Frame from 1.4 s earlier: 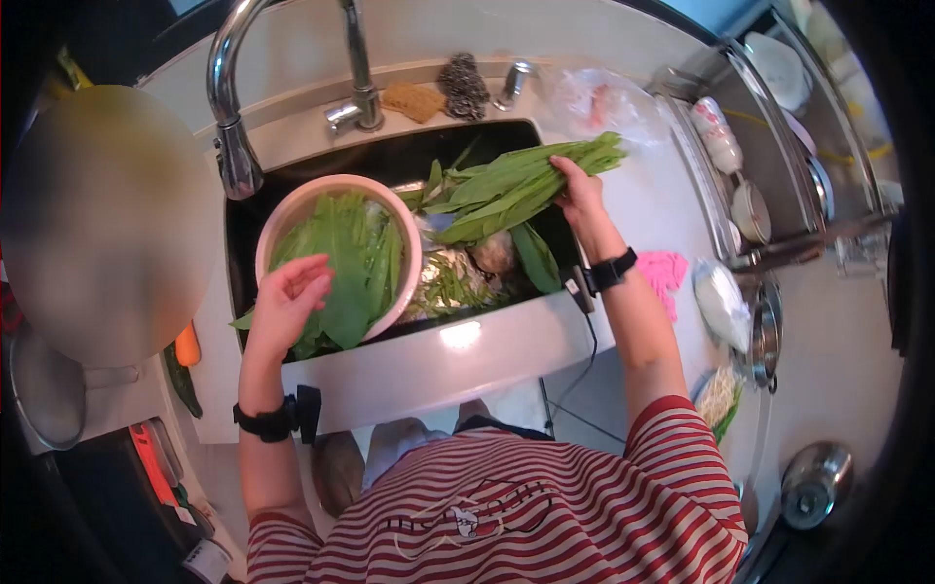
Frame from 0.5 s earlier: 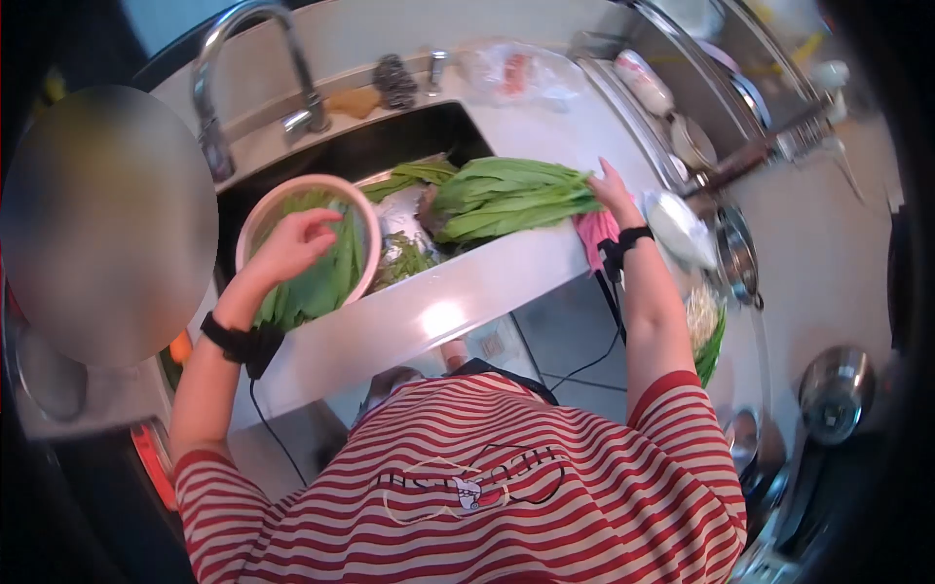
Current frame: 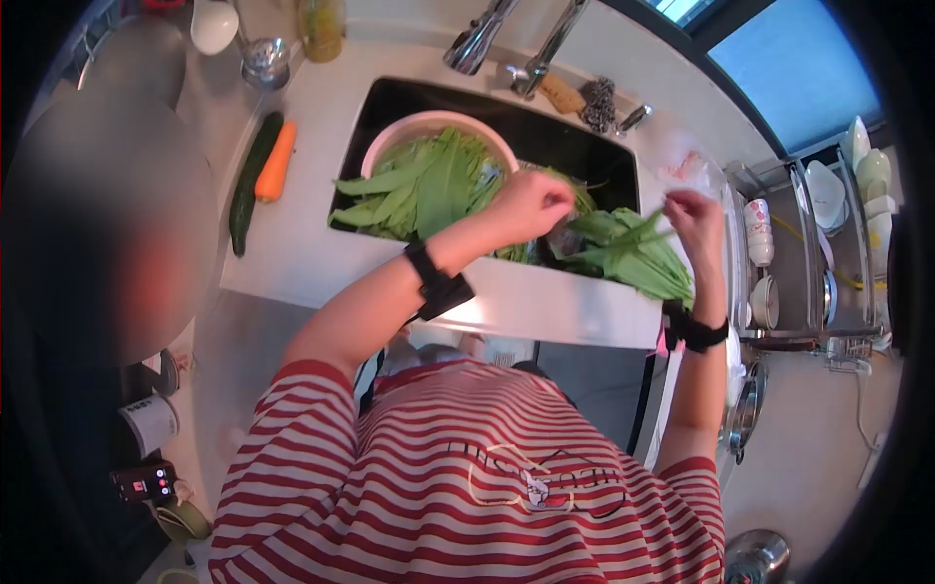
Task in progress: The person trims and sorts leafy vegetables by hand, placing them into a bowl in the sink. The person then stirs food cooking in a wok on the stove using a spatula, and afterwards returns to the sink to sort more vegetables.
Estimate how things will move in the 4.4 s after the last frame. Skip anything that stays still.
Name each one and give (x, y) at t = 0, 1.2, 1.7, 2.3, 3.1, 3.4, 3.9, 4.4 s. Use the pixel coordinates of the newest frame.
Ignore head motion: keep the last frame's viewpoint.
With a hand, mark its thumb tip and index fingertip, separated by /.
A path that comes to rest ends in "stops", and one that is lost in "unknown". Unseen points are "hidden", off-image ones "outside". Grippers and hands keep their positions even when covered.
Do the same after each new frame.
narrow green leaf: (637, 229) (473, 153) (380, 112) (465, 160) hidden hidden hidden hidden
handful of green leaves: hidden hidden hidden hidden (548, 198) (511, 198) (557, 222) (555, 220)
left hand: (566, 206)/(568, 198) (466, 110)/(471, 108) (351, 60)/(354, 59) (468, 105)/(466, 109) (555, 192)/(554, 178) (514, 185)/(514, 178) (496, 168)/(507, 169) (514, 166)/(516, 159)
right hand: (671, 199)/(670, 194) (489, 179)/(488, 176) (569, 242)/(565, 234) (678, 309)/(681, 298) (581, 179)/(583, 168) (545, 187)/(544, 160) (589, 162)/(578, 162) (544, 154)/(544, 167)

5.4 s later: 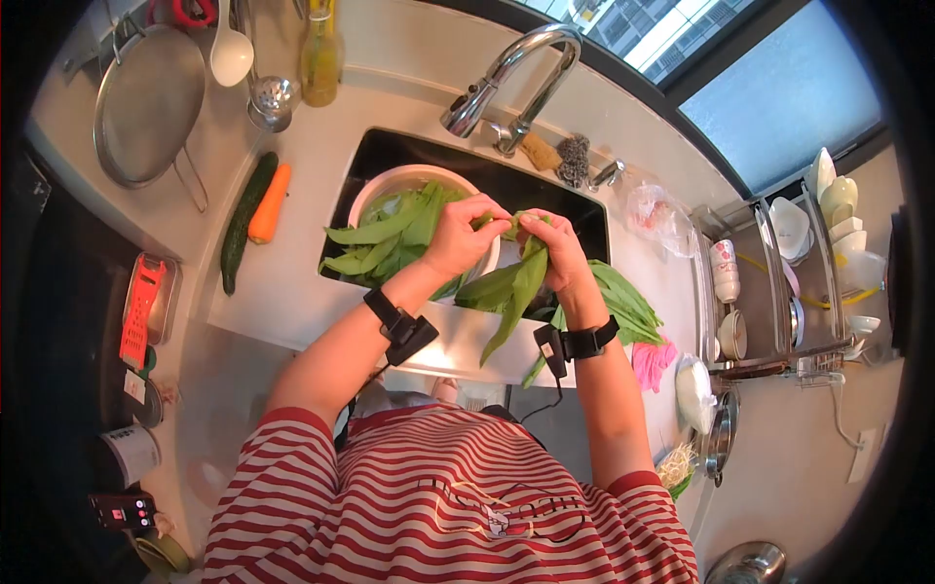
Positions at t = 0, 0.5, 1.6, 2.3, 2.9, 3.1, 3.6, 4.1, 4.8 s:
handful of green leaves: (517, 276) (459, 201) (543, 258) (505, 246) (514, 259) (527, 252) (526, 233) (500, 246) (505, 230)
left hand: (506, 220)/(505, 217) (419, 137)/(413, 135) (540, 214)/(534, 213) (510, 231)/(511, 228) (522, 219)/(518, 212) (550, 239)/(551, 228) (533, 236)/(531, 227) (528, 191)/(525, 196) (524, 218)/(520, 214)
right hand: (525, 214)/(518, 215) (537, 243)/(543, 237) (572, 193)/(567, 213) (552, 210)/(545, 203) (599, 186)/(579, 182) (600, 191)/(578, 181) (560, 215)/(556, 221) (524, 231)/(525, 229) (550, 213)/(549, 205)

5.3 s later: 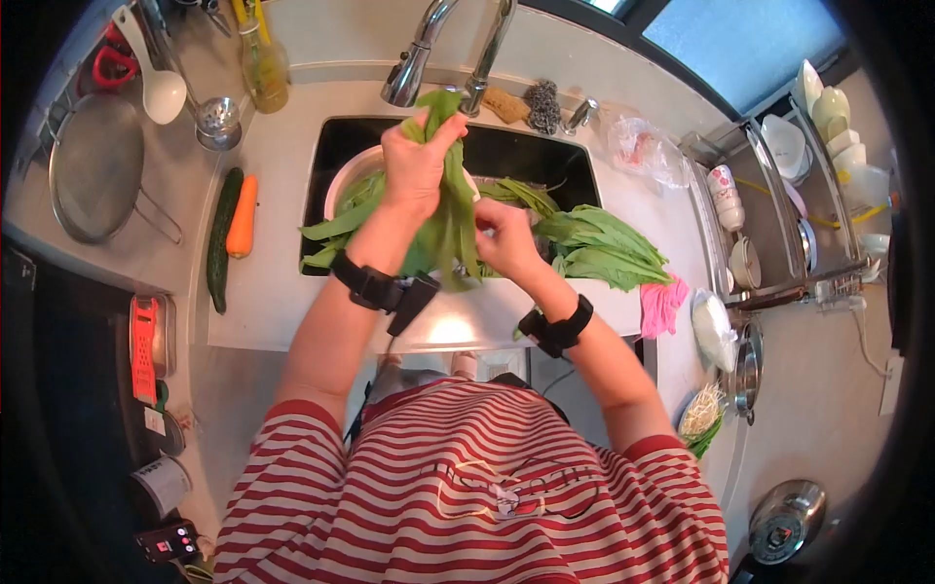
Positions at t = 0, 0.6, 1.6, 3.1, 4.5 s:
handful of green leaves: (450, 197) (470, 208) (409, 216) hidden hidden
long green leaf: (522, 330) (522, 330) (522, 330) (414, 221) (370, 268)
left hand: (449, 111)/(450, 109) (477, 153)/(479, 143) (415, 161)/(397, 145) (372, 224)/(370, 205) (339, 299)/(340, 288)
right hand: (469, 222)/(469, 216) (494, 162)/(495, 153) (581, 257)/(577, 249) (496, 228)/(491, 227) (421, 219)/(376, 205)

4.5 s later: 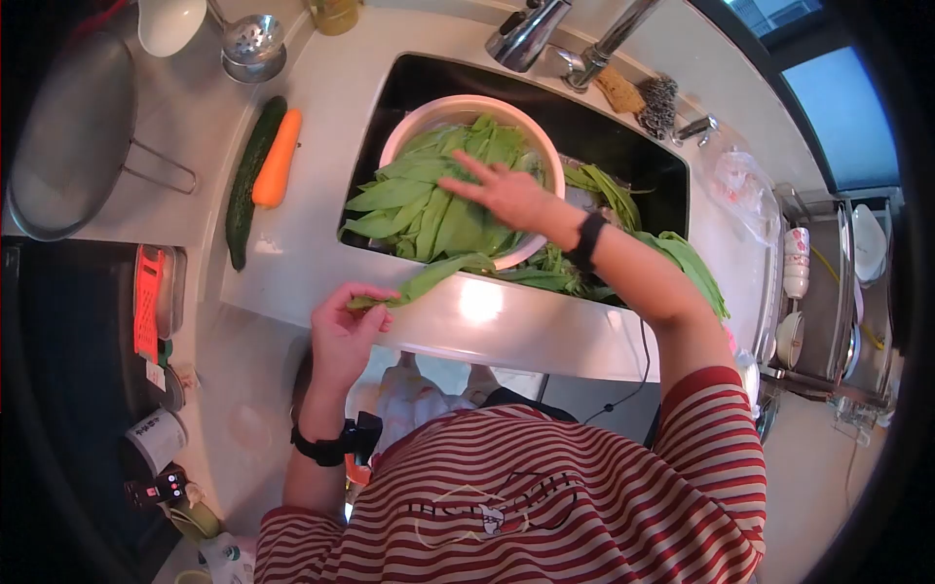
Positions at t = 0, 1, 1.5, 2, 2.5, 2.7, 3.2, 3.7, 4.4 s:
long green leaf: (427, 279) (369, 275) (373, 260) (358, 262) (430, 164) (519, 168) (599, 224) (566, 221) (559, 235)
left hand: (380, 303)/(383, 291) (327, 299)/(325, 287) (332, 284)/(329, 271) (322, 281)/(310, 264) (414, 176)/(410, 165) (510, 166)/(505, 159) (581, 212)/(580, 202) (559, 210)/(558, 200) (562, 210)/(566, 209)
right hand: (497, 205)/(447, 178) (494, 209)/(448, 177) (494, 193)/(466, 175) (459, 230)/(436, 214) (491, 180)/(478, 154) (553, 168)/(543, 152) (627, 212)/(614, 199) (596, 203)/(585, 191) (587, 208)/(591, 195)

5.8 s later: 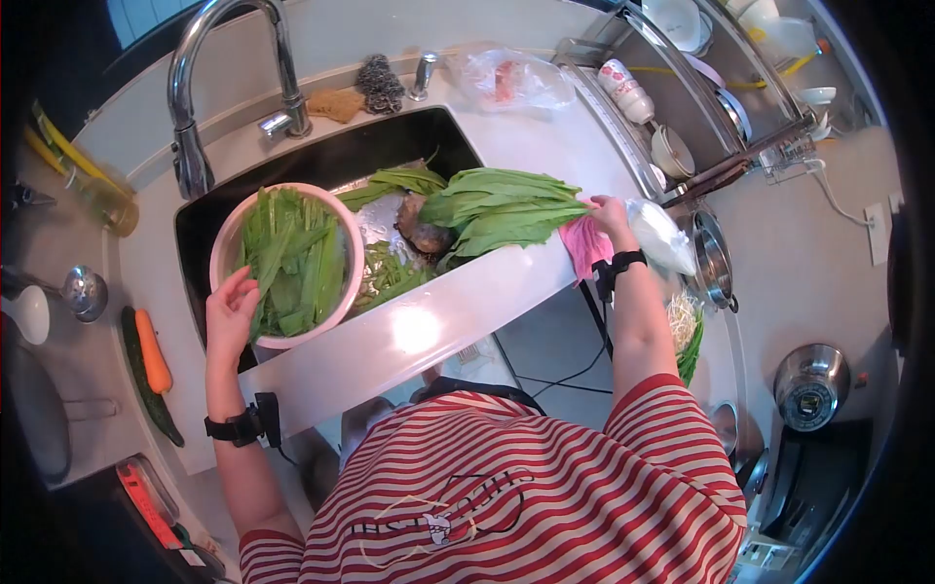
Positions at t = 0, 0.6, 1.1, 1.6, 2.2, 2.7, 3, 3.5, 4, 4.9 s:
long green leaf: (538, 206) (555, 202) (364, 237) (313, 269) (304, 271) (165, 283) (122, 293) (220, 281) (264, 260) (347, 254)
long green leaf: hidden hidden hidden hidden hidden hidden hidden hidden (528, 205) (377, 268)
left hand: (254, 290)/(249, 267) (308, 269)/(309, 248) (352, 243)/(349, 234) (300, 256)/(297, 253) (272, 238)/(273, 232) (85, 305)/(84, 301) (66, 321)/(65, 312) (153, 270)/(153, 262) (230, 223)/(232, 216) (373, 233)/(373, 225)
right hand: (591, 203)/(592, 195) (611, 186)/(608, 184) (365, 209)/(364, 210) (307, 240)/(312, 234) (317, 243)/(326, 239) (443, 232)/(446, 233) (451, 238)/(454, 237) (438, 322)/(435, 312) (560, 195)/(566, 193) (393, 223)/(388, 227)

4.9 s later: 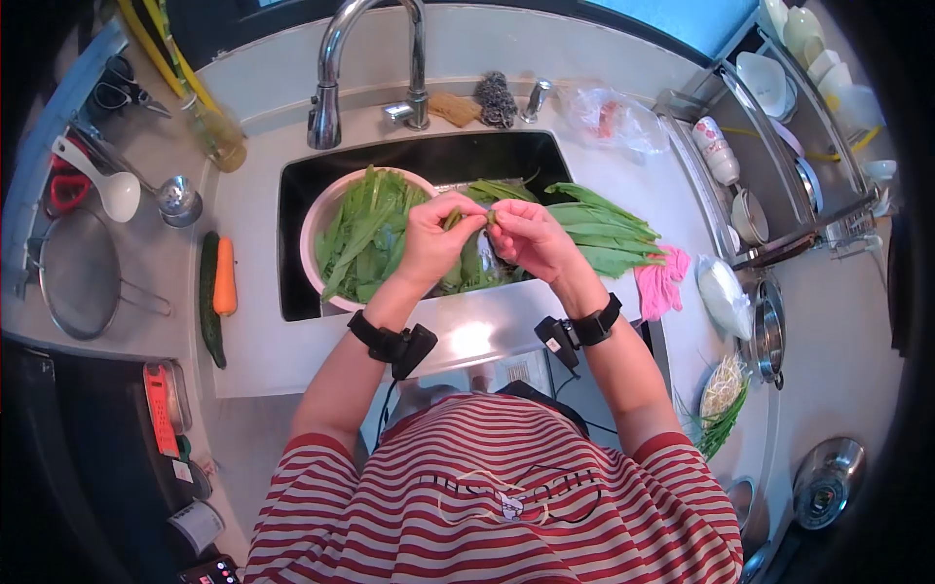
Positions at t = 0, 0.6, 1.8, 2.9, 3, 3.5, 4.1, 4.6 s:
long green leaf: (453, 226) (277, 228) (390, 264) (374, 240) (355, 308) (279, 268) (316, 273) (348, 249)
long green leaf: (476, 245) (294, 222) hidden hidden hidden hidden hidden hidden
broad green leaf: hidden hidden (629, 252) (403, 229) (393, 228) (271, 233) (326, 231) (353, 224)
left hand: (480, 215)/(481, 208) (200, 197)/(199, 201) (368, 173)/(371, 172) (393, 232)/(389, 222) (384, 227)/(382, 219) (224, 194)/(224, 195) (243, 212)/(252, 204) (294, 180)/(309, 174)
right hand: (499, 210)/(493, 213) (538, 263)/(539, 260) (691, 259)/(694, 259) (408, 218)/(408, 211) (403, 217)/(404, 211) (505, 252)/(507, 248) (667, 228)/(664, 229) (662, 265)/(666, 257)

